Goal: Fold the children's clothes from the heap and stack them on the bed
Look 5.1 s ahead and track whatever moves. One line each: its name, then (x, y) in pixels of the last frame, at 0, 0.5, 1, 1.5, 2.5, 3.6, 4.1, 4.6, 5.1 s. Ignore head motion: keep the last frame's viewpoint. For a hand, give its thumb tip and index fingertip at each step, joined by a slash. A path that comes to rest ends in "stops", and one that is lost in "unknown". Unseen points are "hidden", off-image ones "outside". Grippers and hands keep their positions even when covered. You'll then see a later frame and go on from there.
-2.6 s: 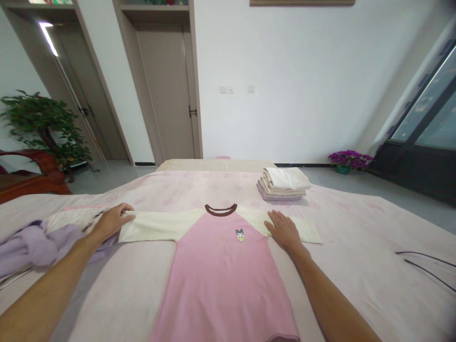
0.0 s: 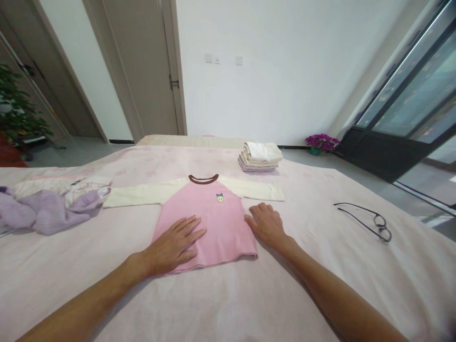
left hand: (194, 252)/(207, 232) (192, 274)/(210, 254) (182, 299)/(207, 264) (180, 299)/(202, 280) (256, 264)/(263, 240) (259, 280)/(270, 263) (258, 278)/(266, 267) stops
right hand: (246, 216)/(251, 213) (242, 231)/(244, 231) (254, 233)/(255, 222) (253, 206)/(252, 200) (253, 195)/(250, 195) (237, 190)/(235, 190) (273, 182)/(277, 182) (279, 179)/(280, 180) (242, 183)/(241, 178)

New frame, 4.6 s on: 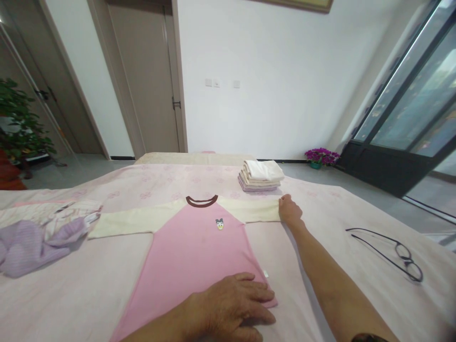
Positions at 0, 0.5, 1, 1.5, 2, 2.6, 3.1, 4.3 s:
left hand: outside/(276, 329) outside/(275, 327) outside/(274, 328) outside/(274, 326) (221, 241)/(230, 249) (130, 220)/(124, 210) unknown
right hand: (282, 201)/(283, 201) (242, 206)/(241, 201) (260, 215)/(263, 206) (247, 211)/(247, 206) (216, 216)/(219, 206) (215, 216)/(221, 206) (215, 216)/(221, 205) (219, 210)/(224, 200)

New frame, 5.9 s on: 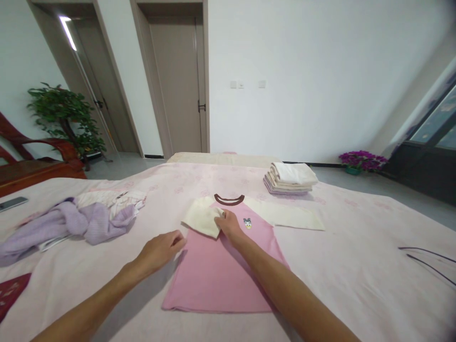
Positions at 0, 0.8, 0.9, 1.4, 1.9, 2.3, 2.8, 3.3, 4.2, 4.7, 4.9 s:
left hand: (188, 241)/(184, 246) (202, 282)/(203, 278) (210, 289)/(212, 284) (216, 214)/(216, 217) (218, 205)/(216, 209) (215, 203)/(214, 205) (214, 201)/(212, 205) (213, 201)/(211, 202) (213, 201)/(216, 199) stops

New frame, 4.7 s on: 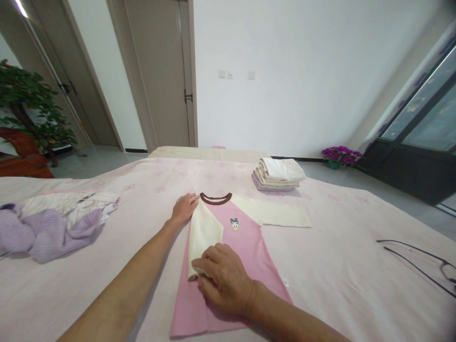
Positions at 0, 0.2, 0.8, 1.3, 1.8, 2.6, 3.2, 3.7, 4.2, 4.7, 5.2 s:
left hand: (197, 201)/(201, 197) (197, 201)/(201, 197) (197, 201)/(201, 197) (200, 206)/(201, 200) (218, 247)/(219, 228) (235, 227)/(235, 222) (225, 223)/(224, 219) (213, 200)/(213, 197) (202, 190)/(201, 188) (221, 214)/(225, 214) (242, 252)/(243, 257)
right hand: (201, 279)/(195, 271) (194, 276)/(197, 274) (194, 280)/(191, 275) (197, 301)/(193, 294) (223, 259)/(218, 256) (297, 213)/(295, 212) (265, 236)/(261, 226) (265, 278)/(263, 247) (243, 283)/(234, 262) (247, 224)/(243, 217) unknown

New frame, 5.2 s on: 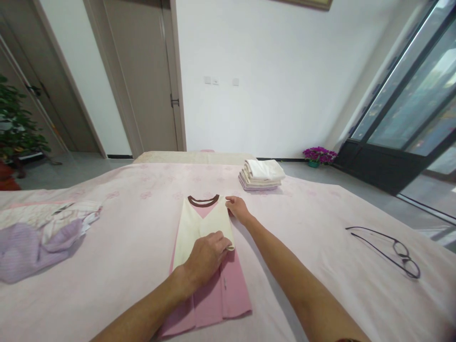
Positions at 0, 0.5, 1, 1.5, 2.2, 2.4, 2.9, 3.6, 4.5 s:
left hand: (227, 248)/(229, 253) (230, 256)/(229, 260) (230, 252)/(227, 259) (227, 252)/(225, 230) (184, 204)/(182, 205) (185, 203)/(184, 205) (184, 203)/(183, 203) (206, 249)/(211, 235) (203, 267)/(205, 270)

